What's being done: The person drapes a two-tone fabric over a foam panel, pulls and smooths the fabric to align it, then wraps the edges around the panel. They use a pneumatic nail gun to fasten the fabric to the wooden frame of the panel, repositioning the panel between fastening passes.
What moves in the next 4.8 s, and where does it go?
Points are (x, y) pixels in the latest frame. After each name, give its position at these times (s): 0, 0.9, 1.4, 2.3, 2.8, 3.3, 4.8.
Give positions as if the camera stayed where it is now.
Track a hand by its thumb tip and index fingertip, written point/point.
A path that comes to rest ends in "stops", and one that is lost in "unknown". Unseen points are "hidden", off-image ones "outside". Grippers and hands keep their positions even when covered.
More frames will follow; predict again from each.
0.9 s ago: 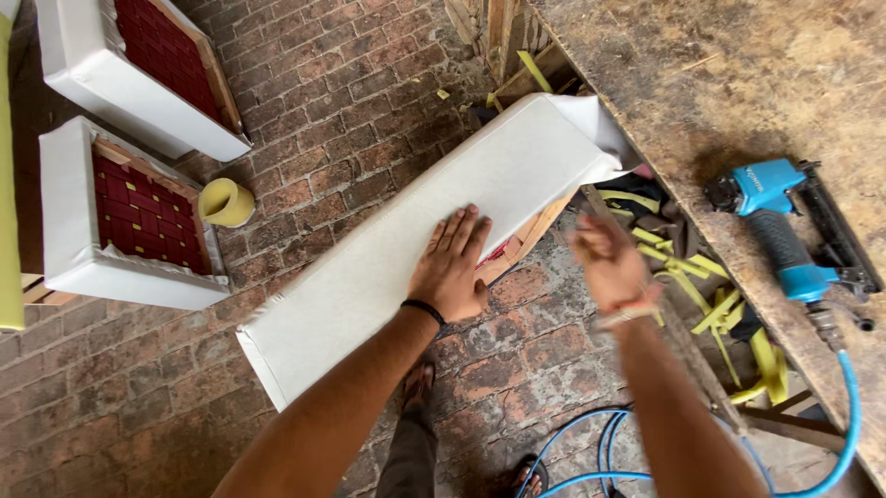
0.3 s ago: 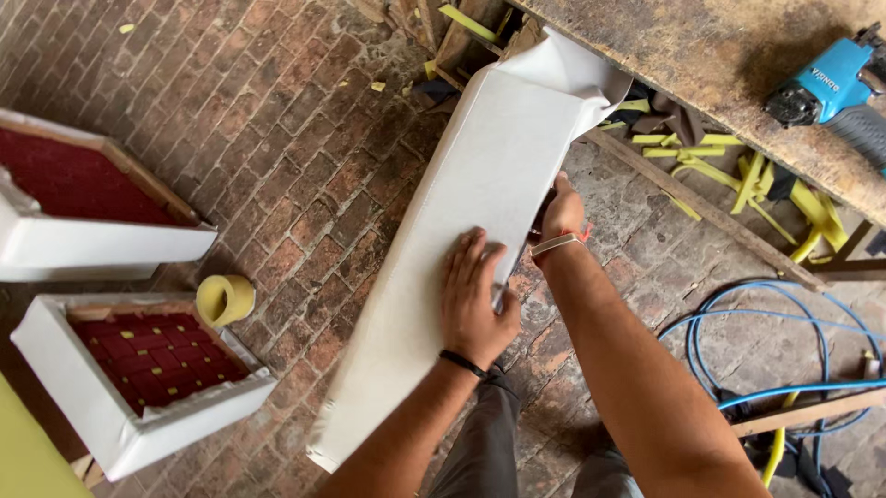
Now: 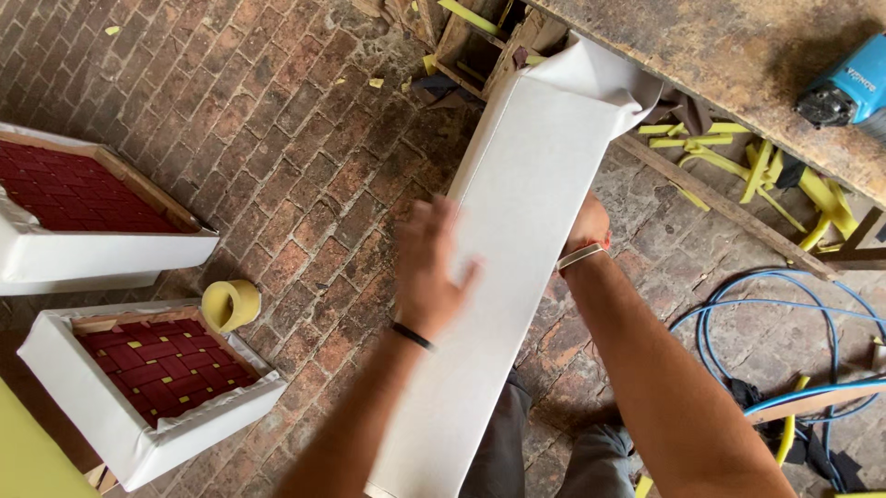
long white fabric-covered panel: (491, 277) (469, 267) (471, 258) (448, 244) (448, 237) (454, 238) (461, 248)
blue pneumatic nail gun: (858, 90) (858, 90) (885, 100) (571, 230) (554, 260) (515, 339) (625, 181)
left hand: (481, 251)/(460, 201) (552, 228)/(538, 165) (542, 225)/(528, 155) (498, 218)/(496, 157) (495, 234)/(486, 168) (479, 220)/(490, 175) (503, 217)/(518, 181)
right hand: (572, 176)/(553, 182) (525, 159)/(526, 151) (779, 130)/outside (570, 197)/(542, 212) (535, 224)/(522, 246) (496, 304)/(485, 336) (619, 209)/(601, 173)

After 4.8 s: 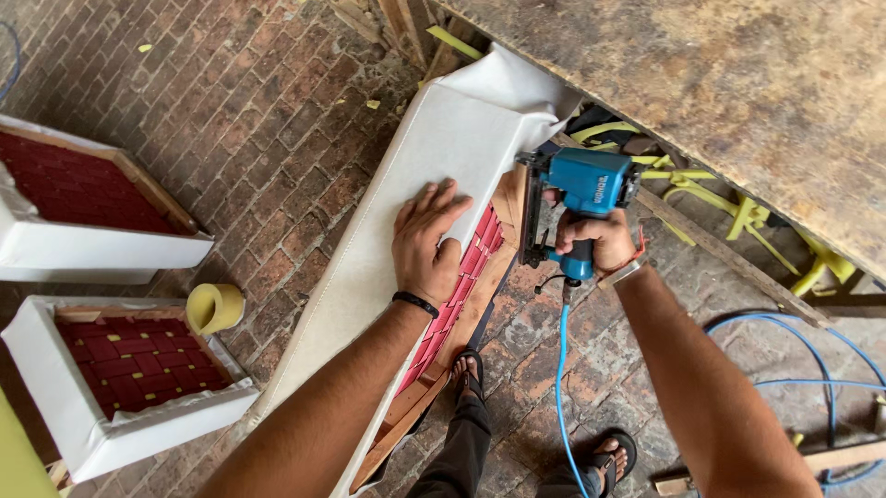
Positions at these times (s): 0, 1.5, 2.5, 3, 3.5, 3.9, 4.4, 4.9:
long white fabric-covered panel: (404, 263) (393, 284) (412, 224) (401, 239) (385, 256) (404, 249) (418, 252) (396, 242)
blue pneumatic nail gun: (574, 205) (803, 98) hidden hidden hidden hidden hidden hidden
left hand: (449, 234)/(467, 199) (484, 222)/(487, 195) (333, 403)/(287, 411) (316, 392)/(306, 414) (283, 398)/(298, 386) (298, 395)/(316, 382) (320, 387)/(332, 373) (309, 371)/(311, 363)
right hand: (572, 234)/(557, 197) (454, 192)/(451, 144) (419, 176)/(432, 106) (319, 345)/(308, 315) (311, 405)/(272, 355) (319, 375)/(308, 334) (348, 348)/(336, 303) (385, 340)/(390, 318)

